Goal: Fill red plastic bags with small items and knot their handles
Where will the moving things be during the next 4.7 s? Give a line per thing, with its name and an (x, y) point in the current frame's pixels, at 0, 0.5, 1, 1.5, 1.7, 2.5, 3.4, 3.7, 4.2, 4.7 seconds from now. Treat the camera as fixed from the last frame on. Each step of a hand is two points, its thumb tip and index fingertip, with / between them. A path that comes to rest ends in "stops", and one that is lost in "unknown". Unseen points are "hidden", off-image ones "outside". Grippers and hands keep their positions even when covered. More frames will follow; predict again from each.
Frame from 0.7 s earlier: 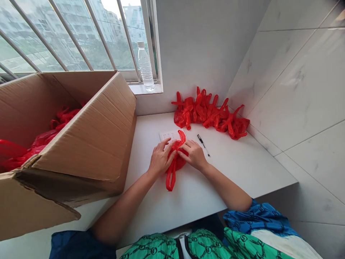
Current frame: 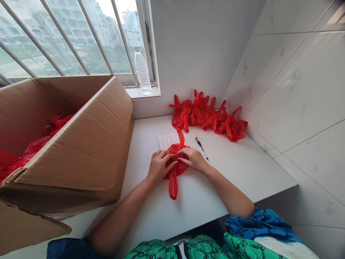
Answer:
red plastic bag: (177, 159) (176, 159) (171, 161) (168, 156) (169, 159) (195, 152) (175, 163) (180, 161) stops
left hand: (176, 161)/(176, 157) (169, 156)/(167, 149) (167, 155)/(164, 157) (163, 150)/(157, 143) (166, 151)/(161, 141) (193, 191)/(204, 178) (169, 156)/(165, 150) (169, 154)/(169, 149) (169, 155)/(168, 149) (168, 152)/(168, 147)
right hand: (180, 159)/(178, 156) (184, 152)/(187, 151) (178, 155)/(179, 150) (178, 148)/(178, 142) (179, 147)/(173, 146) (188, 141)/(177, 144) (178, 154)/(173, 148) (180, 153)/(179, 148) (181, 151)/(178, 149) (182, 150)/(179, 148)

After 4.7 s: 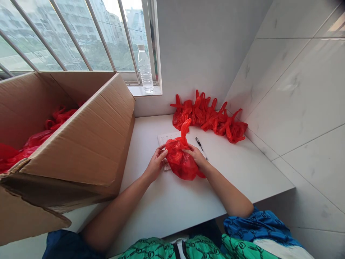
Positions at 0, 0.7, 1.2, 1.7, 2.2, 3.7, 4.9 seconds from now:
red plastic bag: (181, 158) (173, 157) (174, 153) (174, 153) (173, 149) (176, 157) (179, 156)
right hand: (182, 149)/(180, 147) (180, 160)/(173, 149) (181, 154)/(178, 148) (180, 155)/(180, 145) (182, 155)/(181, 141) (179, 153)/(177, 141) (176, 155)/(177, 145)

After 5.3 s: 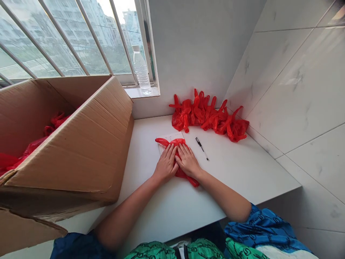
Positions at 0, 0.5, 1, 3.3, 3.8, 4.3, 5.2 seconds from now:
red plastic bag: (238, 129) (238, 129) (238, 129) (238, 129) (238, 129) (238, 132) (176, 152)
left hand: (177, 161)/(177, 147) (170, 156)/(170, 146) (182, 157)/(175, 150) unknown
right hand: (176, 157)/(177, 146) (187, 146)/(183, 144) (187, 151)/(188, 157) (177, 155)/(177, 159) (207, 128)/(204, 129) (234, 129)/(237, 132) (188, 147)/(185, 144)

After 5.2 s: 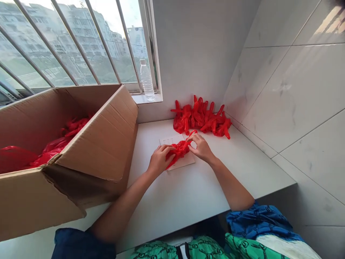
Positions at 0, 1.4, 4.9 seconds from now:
left hand: (173, 155)/(176, 151) (163, 142)/(164, 143) (169, 147)/(167, 145)
right hand: (189, 147)/(187, 144) (194, 143)/(193, 144) (180, 142)/(178, 141)

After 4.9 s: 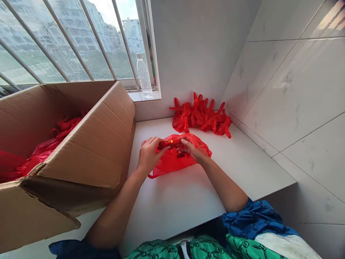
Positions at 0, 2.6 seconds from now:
left hand: (169, 147)/(167, 145) (174, 153)/(174, 143)
right hand: (181, 142)/(179, 141) (188, 140)/(182, 144)

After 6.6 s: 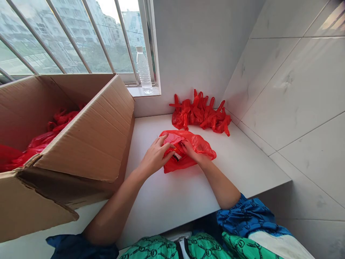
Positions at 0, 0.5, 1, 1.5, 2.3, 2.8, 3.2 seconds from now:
red plastic bag: (186, 151) (183, 152) (185, 152) (185, 152) (185, 152) (183, 150) (178, 152)
left hand: (174, 152)/(173, 150) (172, 149)/(171, 141) (168, 145)/(169, 146) (171, 146)/(170, 148) (166, 160)/(156, 144) (157, 161)/(154, 139) (139, 106)/(138, 96)

